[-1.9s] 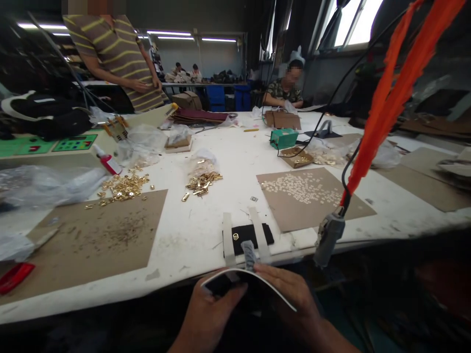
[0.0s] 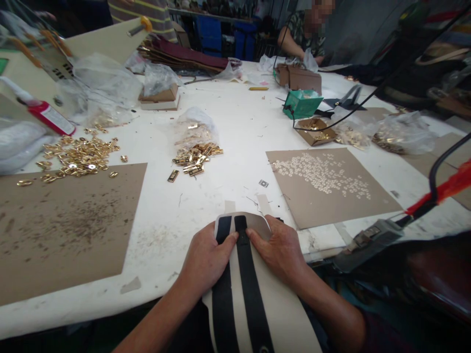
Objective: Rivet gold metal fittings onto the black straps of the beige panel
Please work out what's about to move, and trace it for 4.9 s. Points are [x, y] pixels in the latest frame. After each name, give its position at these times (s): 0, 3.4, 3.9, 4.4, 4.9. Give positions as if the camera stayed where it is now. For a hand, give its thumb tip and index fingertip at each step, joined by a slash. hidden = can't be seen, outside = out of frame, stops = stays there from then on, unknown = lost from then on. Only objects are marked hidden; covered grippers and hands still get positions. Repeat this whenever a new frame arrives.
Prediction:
beige panel with black straps: [254, 292] hidden [255, 262] [256, 305] [255, 312]
right hand: [251, 228]/[257, 232] [353, 191]/[360, 192] [365, 193]/[364, 196] [384, 199]/[377, 202] [259, 254]/[256, 255]

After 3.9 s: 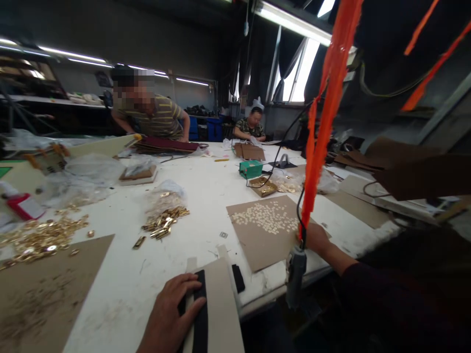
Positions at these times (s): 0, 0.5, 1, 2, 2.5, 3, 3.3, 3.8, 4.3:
beige panel with black straps: [212, 319] outside outside outside outside outside outside outside outside
grey electric screwdriver: [296, 275] [296, 275] [296, 275] [296, 275] [296, 275] [303, 270] [266, 250] [210, 244] [214, 245]
small round gold fitting: hidden hidden hidden [199, 287] [200, 296] stops
left hand: [200, 298]/[199, 288] [199, 309]/[199, 297] [201, 309]/[199, 295] stops
right hand: [300, 231]/[302, 233] [309, 233]/[308, 237] [206, 299]/[206, 303] [201, 295]/[203, 298] [230, 294]/[231, 290] [282, 277]/[292, 272] [245, 263]/[253, 254] [189, 257]/[200, 250] [188, 261]/[197, 263]

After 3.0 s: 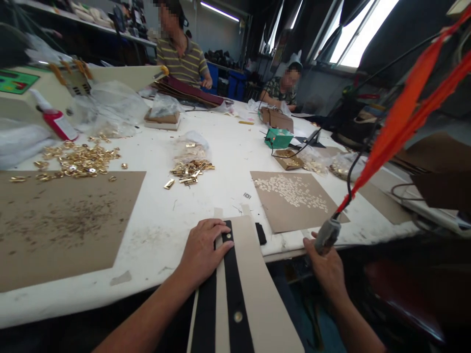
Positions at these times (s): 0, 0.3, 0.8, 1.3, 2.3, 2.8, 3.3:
beige panel with black straps: [237, 292] [237, 289] [235, 285] [233, 284] [232, 277] [233, 277] [240, 293]
grey electric screwdriver: [326, 238] [309, 212] [258, 192] [257, 195] [240, 206] [268, 194] [320, 250]
right hand: [306, 239]/[311, 237] [286, 218]/[288, 214] [238, 198]/[243, 197] [230, 203]/[235, 208] [209, 224]/[219, 221] [257, 199]/[249, 202] [309, 247]/[302, 247]

